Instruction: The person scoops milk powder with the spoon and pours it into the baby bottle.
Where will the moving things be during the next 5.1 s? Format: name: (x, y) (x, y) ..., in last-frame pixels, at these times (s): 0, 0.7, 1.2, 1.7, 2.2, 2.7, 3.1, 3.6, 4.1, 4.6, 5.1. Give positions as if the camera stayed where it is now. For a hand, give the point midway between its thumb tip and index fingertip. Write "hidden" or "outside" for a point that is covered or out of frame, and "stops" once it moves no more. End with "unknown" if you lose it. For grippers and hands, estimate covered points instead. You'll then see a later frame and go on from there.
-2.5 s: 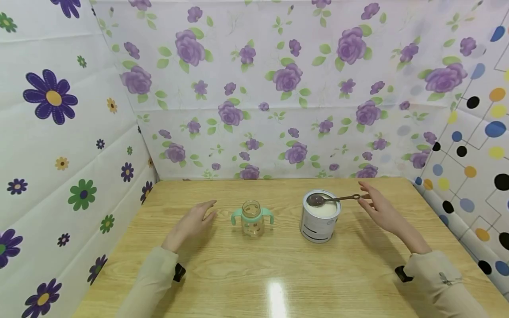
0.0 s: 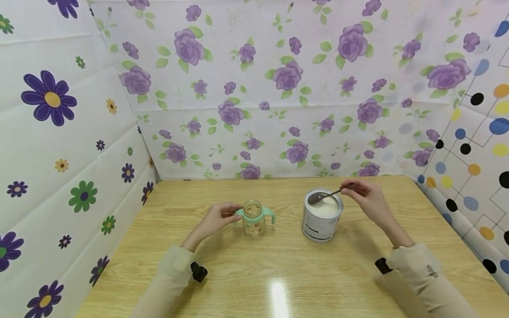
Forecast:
dark brown long-handled spoon: (329, 194) (332, 193) (332, 193) (330, 196) (331, 197) (334, 195) (335, 193) (338, 189) (337, 191) (335, 190) (335, 187)
right hand: (337, 187) (338, 184) (336, 185) (336, 186) (338, 187) (345, 186) (348, 185) (349, 185) (349, 185) (348, 183) (347, 180)

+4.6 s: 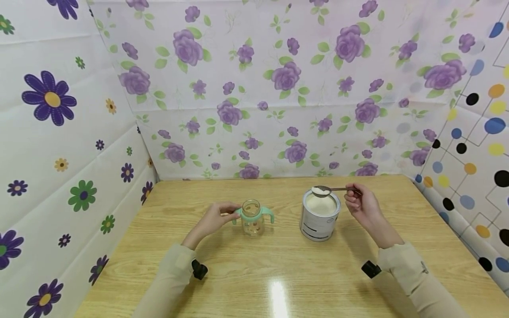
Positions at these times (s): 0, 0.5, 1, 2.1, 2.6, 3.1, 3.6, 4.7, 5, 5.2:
dark brown long-handled spoon: (333, 189) (332, 186) (330, 184) (324, 184) (323, 183) (321, 183) (318, 182) (311, 183) stops
right hand: (345, 182) (344, 179) (342, 178) (336, 178) (335, 176) (333, 176) (330, 175) (323, 175) (321, 176) (319, 176)

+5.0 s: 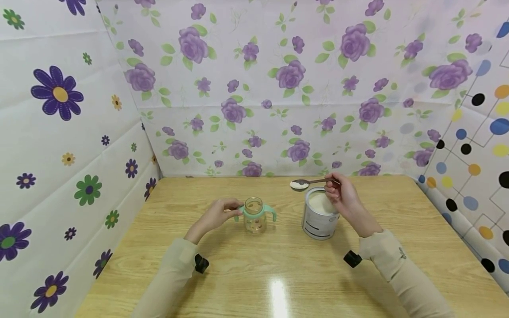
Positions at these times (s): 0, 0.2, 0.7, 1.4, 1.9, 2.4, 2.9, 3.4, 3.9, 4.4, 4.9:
dark brown long-handled spoon: (313, 182) (310, 182) (308, 182) (303, 182) (300, 182) (297, 184) (294, 185) (293, 185) (291, 186) (286, 187) (283, 189)
right hand: (324, 175) (322, 175) (320, 175) (315, 174) (312, 175) (309, 175) (305, 176) (304, 176) (302, 177) (297, 178) (294, 179)

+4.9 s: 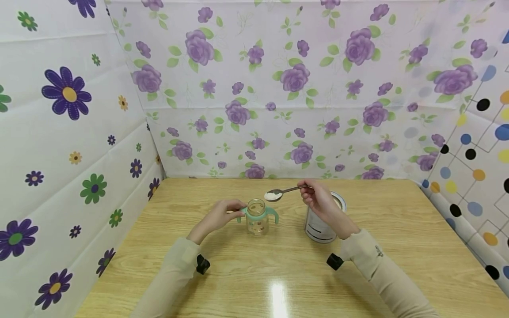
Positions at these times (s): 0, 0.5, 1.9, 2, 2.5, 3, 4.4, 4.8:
dark brown long-handled spoon: (286, 191) (285, 191) (279, 193) (279, 193) (277, 193) (275, 193) (272, 194) (271, 195)
right hand: (298, 182) (296, 182) (289, 182) (289, 182) (288, 182) (286, 183) (280, 183) (278, 185)

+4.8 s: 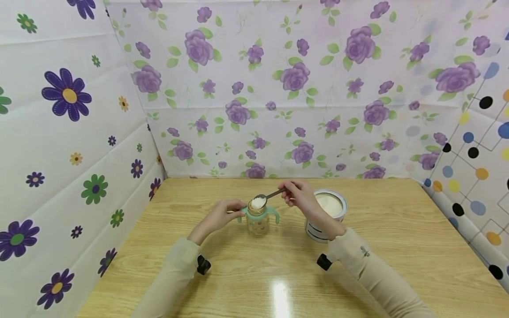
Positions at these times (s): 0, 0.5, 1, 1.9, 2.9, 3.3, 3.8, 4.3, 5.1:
right hand: (278, 184) (272, 188) (267, 195) (263, 199) (265, 202) (267, 204) (270, 200) (272, 198) (272, 195)

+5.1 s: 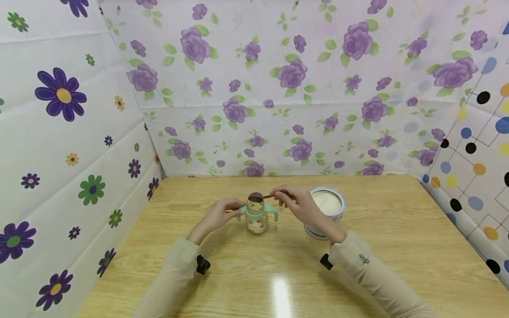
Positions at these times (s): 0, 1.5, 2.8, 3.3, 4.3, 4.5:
dark brown long-handled spoon: (267, 196) (268, 195) (272, 192) (277, 189) (285, 184) (288, 183)
right hand: (271, 194) (273, 191) (277, 187) (283, 183) (293, 179) (296, 177)

